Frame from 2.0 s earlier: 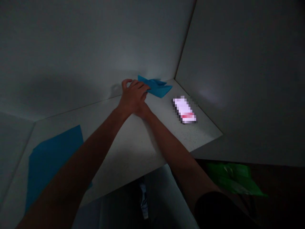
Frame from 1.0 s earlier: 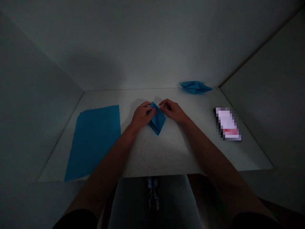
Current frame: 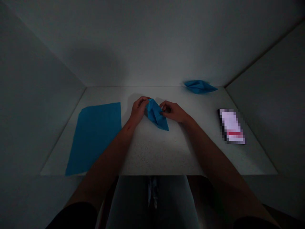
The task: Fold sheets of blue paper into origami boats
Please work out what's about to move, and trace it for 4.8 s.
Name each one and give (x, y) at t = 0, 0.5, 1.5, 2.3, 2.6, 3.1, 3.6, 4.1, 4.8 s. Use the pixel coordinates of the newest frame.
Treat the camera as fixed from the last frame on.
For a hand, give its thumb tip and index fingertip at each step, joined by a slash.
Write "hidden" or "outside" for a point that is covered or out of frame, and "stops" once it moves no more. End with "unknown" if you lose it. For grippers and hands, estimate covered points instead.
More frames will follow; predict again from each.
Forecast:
blue origami paper: (156, 114) (158, 110) (152, 107) (150, 112) (152, 115) (153, 114) (152, 106) (157, 114) (162, 120)
left hand: (149, 99)/(149, 102) (152, 97)/(149, 102) (139, 92)/(140, 102) (145, 93)/(145, 102) (149, 95)/(151, 102) (151, 95)/(149, 105) (136, 93)/(137, 100) (134, 90)/(132, 97) (159, 115)/(157, 103)
right hand: (161, 114)/(160, 109) (165, 106)/(164, 100) (162, 107)/(162, 106) (160, 112)/(158, 108) (160, 109)/(160, 107) (164, 103)/(166, 106) (178, 94)/(172, 96) (190, 88)/(190, 90) (169, 105)/(168, 100)

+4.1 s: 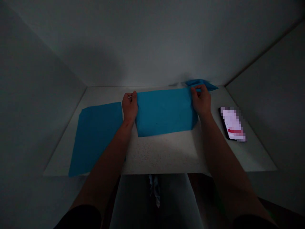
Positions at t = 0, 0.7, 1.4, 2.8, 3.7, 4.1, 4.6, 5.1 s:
blue origami paper: (166, 112) (166, 119) (171, 121) (96, 136) (106, 136) (102, 130) stops
blue origami paper: (203, 83) (203, 83) (203, 83) (203, 83) (203, 83) (203, 83) (189, 91) (167, 106)
left hand: (136, 89)/(133, 97) (160, 114)/(158, 103) (151, 114)/(145, 109) (78, 144)/(68, 139) (125, 106)/(120, 97) (186, 91)/(189, 85) (180, 98)/(179, 96) (157, 99)/(159, 99)
right hand: (191, 87)/(191, 89) (171, 104)/(169, 99) (194, 88)/(188, 92) (171, 102)/(174, 104) (173, 100)/(175, 104) (203, 87)/(196, 89) (207, 86)/(204, 82) (175, 100)/(178, 92)

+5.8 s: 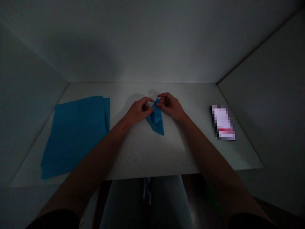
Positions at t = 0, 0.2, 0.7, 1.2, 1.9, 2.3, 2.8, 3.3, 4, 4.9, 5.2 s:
blue origami paper: (156, 118) (156, 114) (154, 115) (155, 115) (154, 119) (155, 113) (148, 109) (152, 105) (153, 112) (155, 104) (158, 105)
left hand: (154, 109)/(154, 102) (150, 109)/(154, 104) (151, 103)/(151, 105) (151, 104)/(151, 101) (155, 108)/(151, 104) (149, 102)/(148, 104) (137, 89)/(142, 96) (143, 90)/(144, 94) (151, 99)/(150, 101) (151, 98)/(149, 105) (145, 92)/(144, 100)
right hand: (156, 105)/(158, 96) (156, 104)/(157, 97) (158, 107)/(156, 102) (156, 106)/(157, 106) (156, 112)/(154, 105) (158, 110)/(155, 102) (156, 112)/(152, 103) (162, 99)/(161, 92) (159, 101)/(155, 97) (164, 93)/(164, 97) (181, 83)/(178, 90)

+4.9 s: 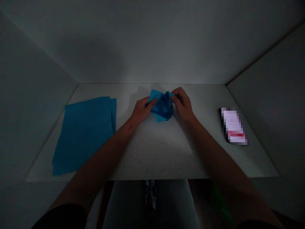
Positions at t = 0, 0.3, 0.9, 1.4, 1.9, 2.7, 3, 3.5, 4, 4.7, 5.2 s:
blue origami paper: (162, 105) (165, 106) (169, 106) (166, 112) (166, 124) (166, 134) (165, 134) (165, 132) hidden (82, 135) (91, 132)
left hand: (158, 99)/(155, 106) (151, 93)/(150, 101) (145, 91)/(145, 96) (159, 111)/(160, 102) (163, 141)/(158, 121) (156, 159)/(161, 153) (164, 159)/(162, 157) (152, 148)/(151, 150) unknown
right hand: (171, 95)/(171, 98) (189, 84)/(185, 91) (196, 85)/(196, 87) (169, 104)/(167, 99) (179, 126)/(184, 114) (182, 133)/(185, 119) (182, 132)/(185, 119) (190, 128)/(193, 115) (203, 129)/(196, 119) (201, 130)/(194, 121) (192, 131)/(191, 122)

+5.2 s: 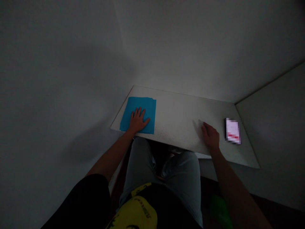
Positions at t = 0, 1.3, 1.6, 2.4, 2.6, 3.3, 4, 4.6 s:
blue origami paper: (138, 114) (138, 114) (142, 111) (174, 128) (174, 128) (175, 129) (177, 130) (178, 125)
left hand: (149, 119)/(144, 110) (140, 128)/(141, 124) (150, 119)/(154, 118) (175, 132)/(172, 121) (173, 133)/(173, 120) (171, 131)/(170, 119) (169, 121)/(167, 120) (173, 123)/(171, 116)
right hand: (202, 126)/(202, 123) (197, 136)/(204, 129) (198, 135)/(204, 129) (201, 136)/(202, 129) (194, 136)/(196, 128) (182, 133)/(183, 123) (198, 127)/(196, 125) (199, 125)/(197, 121)

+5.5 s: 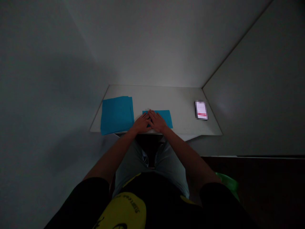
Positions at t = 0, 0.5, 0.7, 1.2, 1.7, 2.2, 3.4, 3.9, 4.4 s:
blue origami paper: (158, 120) (156, 119) (157, 119) (157, 119) (157, 119) (149, 118) (155, 118) stops
left hand: (152, 126)/(154, 117) (153, 121)/(148, 111) (153, 120)/(147, 110) (152, 119)/(145, 109) (166, 118)/(162, 110) (156, 118)/(152, 108) (162, 118)/(158, 109) (161, 116)/(155, 106) (158, 117)/(154, 107)
right hand: (146, 120)/(147, 112) (160, 117)/(163, 109) (162, 118)/(165, 109) (164, 118)/(167, 109) (167, 117)/(167, 109) (166, 117)/(166, 108) (164, 119)/(164, 111) stops

